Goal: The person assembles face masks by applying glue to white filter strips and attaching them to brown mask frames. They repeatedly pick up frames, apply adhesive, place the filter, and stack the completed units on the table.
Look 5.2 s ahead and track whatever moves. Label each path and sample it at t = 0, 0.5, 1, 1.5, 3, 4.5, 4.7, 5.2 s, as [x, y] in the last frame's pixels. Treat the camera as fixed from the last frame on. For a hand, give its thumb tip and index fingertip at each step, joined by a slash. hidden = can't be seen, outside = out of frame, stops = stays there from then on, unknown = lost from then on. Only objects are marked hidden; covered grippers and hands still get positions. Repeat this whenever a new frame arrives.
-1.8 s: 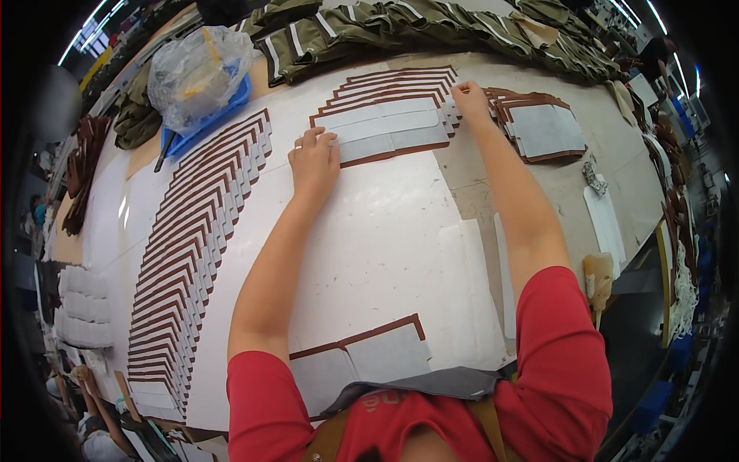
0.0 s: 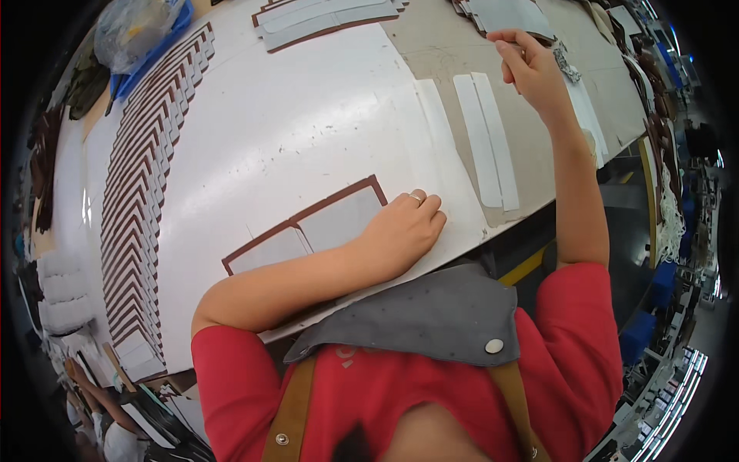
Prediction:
brown-edged grey panel: [308, 234] [308, 234] [308, 234] [308, 234] [308, 234] [306, 261] [305, 261] [297, 264]
white slotted strip: [436, 156] [439, 147] [320, 180] [308, 242] [308, 250] [304, 250] [302, 250] [294, 253]
left hand: [424, 235]/[426, 221] [425, 205]/[427, 201] [269, 255]/[252, 227] [251, 301]/[237, 303] [266, 299]/[256, 276] [306, 268]/[306, 248] [302, 267]/[299, 255] [298, 280]/[285, 248]
right hand: [498, 45]/[488, 41] [512, 88]/[502, 73] [398, 124]/[396, 100] [392, 221]/[396, 182] [392, 232]/[377, 208] [328, 218]/[322, 219] [332, 229]/[316, 227] [336, 242]/[302, 236]

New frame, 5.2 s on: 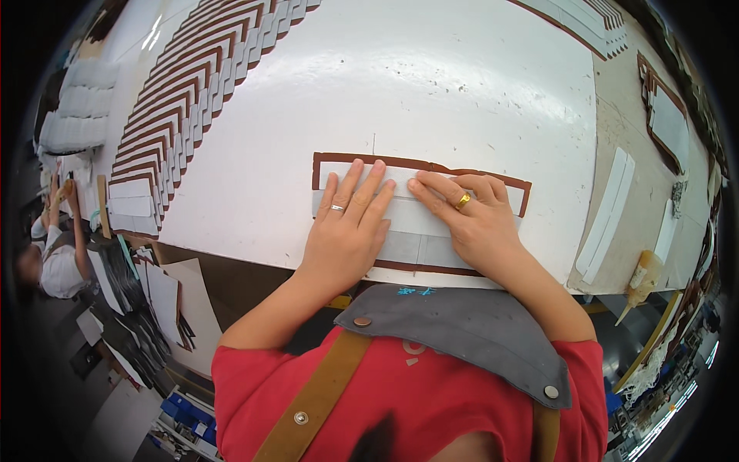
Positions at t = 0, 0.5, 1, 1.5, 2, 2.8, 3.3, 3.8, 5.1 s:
brown-edged grey panel: [416, 215] [409, 207] [410, 205] [454, 188] [531, 39] [534, 8] [529, 1] [589, 39] [589, 39]
white slotted strip: [416, 200] [419, 193] [418, 195] [467, 181] [554, 26] outside outside [605, 40] [605, 40]
left hand: [381, 221]/[393, 183] [365, 218]/[374, 177] [353, 211]/[357, 187] [357, 153]/[346, 103] outside outside outside outside outside
right hand: [448, 210]/[422, 183] [492, 222]/[497, 178] [500, 181]/[504, 175] [546, 198]/[552, 196] [606, 64]/[601, 62] [586, 26]/[587, 21] [611, 40]/[609, 30] [681, 227]/[679, 222] [681, 120]/[681, 118]

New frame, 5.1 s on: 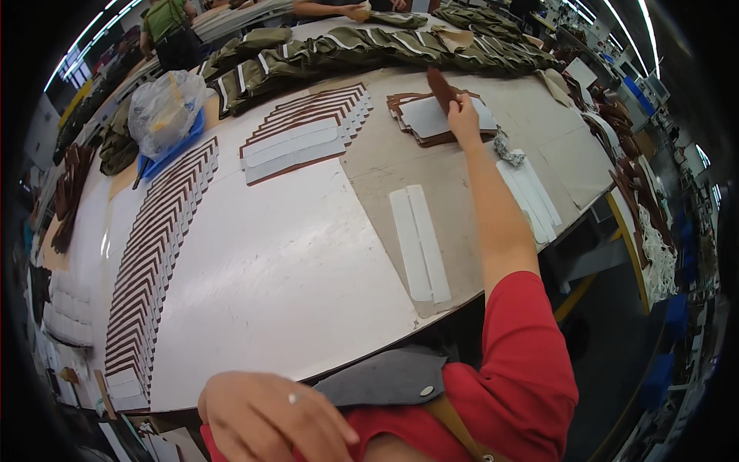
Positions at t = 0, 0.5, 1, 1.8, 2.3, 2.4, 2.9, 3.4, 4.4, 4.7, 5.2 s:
white slotted strip: [419, 243] [419, 243] [419, 243] [435, 246] [373, 189] [327, 213] [289, 282] [314, 343] [316, 339] [313, 340] [308, 338]
stack of brown-edged panels: [442, 95] [321, 200] [301, 317] [319, 340] [308, 337] stops
brown-edged grey panel: hidden hidden [303, 323] [320, 347] stops
left hand: outside [262, 251]/[301, 233] [243, 340]/[237, 320] [251, 354]/[240, 322] [256, 344]/[257, 327] [285, 346]/[287, 327] [259, 326]/[260, 314] [270, 378]/[249, 372] [270, 367]/[264, 351] [267, 366]/[263, 352] [291, 358]/[290, 352]
right hand: [452, 100]/[453, 98] [319, 211]/[302, 178] [342, 292]/[341, 274] [407, 196]/[409, 191] [395, 157]/[392, 150] [368, 186]/[365, 173] [360, 254]/[355, 236] [388, 329]/[386, 305] [385, 330]/[370, 315] [381, 331]/[365, 313] [342, 312]/[335, 303]

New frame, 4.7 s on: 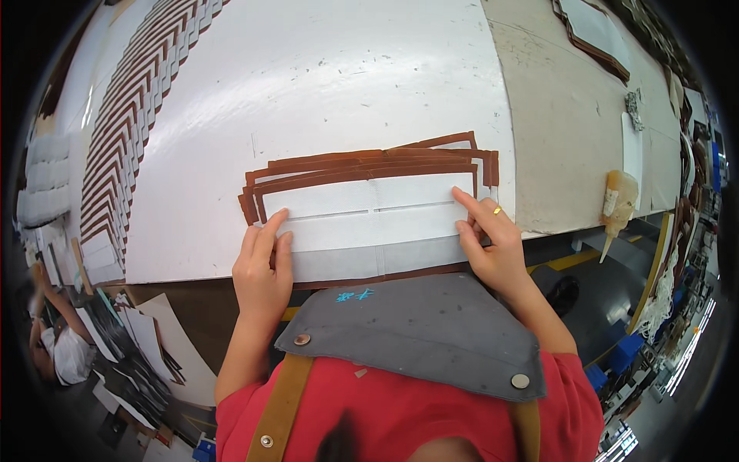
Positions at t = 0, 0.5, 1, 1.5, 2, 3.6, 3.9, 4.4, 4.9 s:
white slotted strip: [372, 211] [369, 214] [367, 212] [361, 211] [360, 216] [357, 219] [366, 207] [395, 31] outside
brown-edged grey panel: [373, 225] [373, 225] [372, 225] [368, 224] [363, 228] [364, 229] [367, 218] [392, 52] outside
left hand: [286, 234]/[285, 213] [329, 231]/[333, 223] [339, 232]/[348, 215] [325, 225]/[324, 214] [331, 238]/[347, 200] [273, 223]/[241, 185] [269, 207]/[242, 167] [274, 47]/[260, 19] outside
right hand: [462, 225]/[454, 194] [431, 185]/[428, 170] [399, 185]/[396, 180] [394, 206]/[374, 194] [381, 225]/[348, 206] [462, 190]/[467, 190] [455, 183]/[458, 164] [504, 45]/[504, 50] outside

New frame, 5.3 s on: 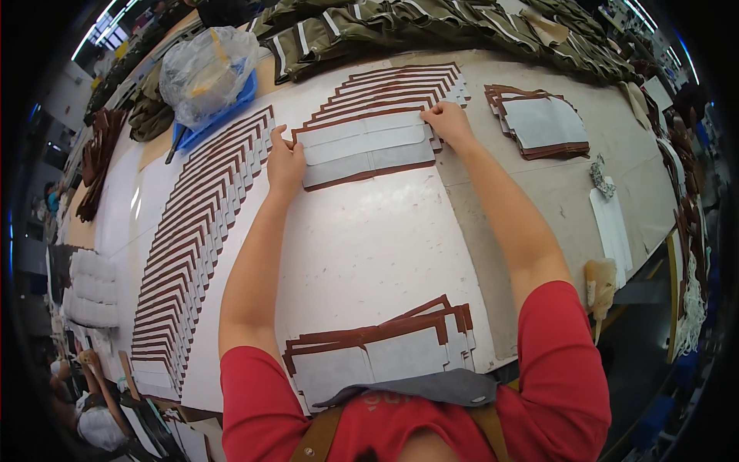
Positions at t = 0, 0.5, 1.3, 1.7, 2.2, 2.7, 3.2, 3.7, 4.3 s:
white slotted strip: hidden hidden [605, 216] [615, 222] [520, 258] [644, 280] [550, 278] [538, 287] [651, 300]
left hand: [300, 145]/[284, 128] [290, 144]/[279, 128] [380, 203]/[381, 180] [447, 250]/[451, 231] [521, 259]/[513, 253] [481, 260]/[470, 240] [536, 323]/[542, 285] [528, 307]/[523, 278] [474, 237]/[479, 213]
right hand: [421, 115]/[431, 122] [428, 110]/[432, 105] [597, 227]/[603, 222] [631, 211]/[629, 209] [530, 263]/[524, 258] [656, 281]/[653, 270] [543, 281]/[543, 271] [530, 284]/[530, 264] [660, 280]/[666, 264]

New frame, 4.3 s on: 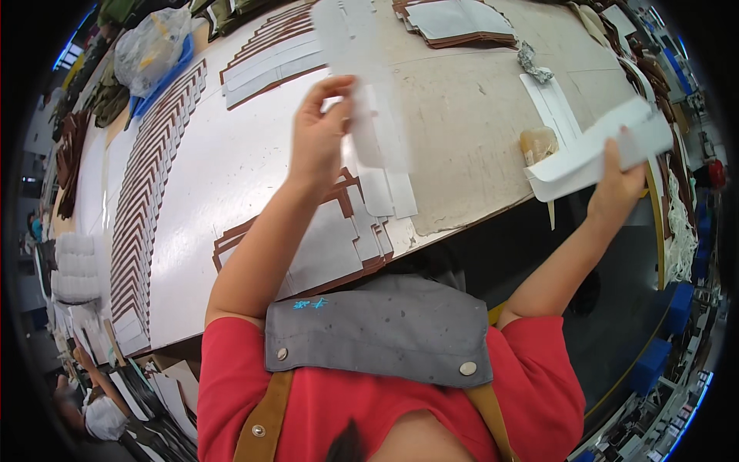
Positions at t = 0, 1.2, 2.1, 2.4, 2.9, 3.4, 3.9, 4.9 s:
white slotted strip: [387, 185] [387, 185] [387, 185] [387, 185] [387, 185] [387, 185] [364, 145] [356, 144]
white slotted strip: [367, 87] [425, 139] stops
white slotted strip: hidden [428, 101] [461, 117] [461, 117] [465, 126] [464, 140] stops
white slotted strip: [598, 150] [620, 132] [504, 117] stops
glue squeeze bottle: [538, 150] [538, 150] [538, 150] [553, 166] [591, 185] [564, 138] [408, 48] [372, 63]
left hand: [352, 101]/[353, 80] [412, 98]/[411, 92] [492, 119]/[482, 110] [494, 131]/[494, 123] [474, 159]/[474, 143] [432, 153]/[431, 139] [350, 145]/[350, 135] [353, 148]/[353, 135]
right hand: [608, 134]/[615, 123] [639, 124]/[634, 124] [520, 118]/[543, 111] [546, 144]/[548, 149] [621, 176]/[590, 155] [598, 130]/[556, 110] [450, 38]/[438, 44] [407, 50]/[413, 54]

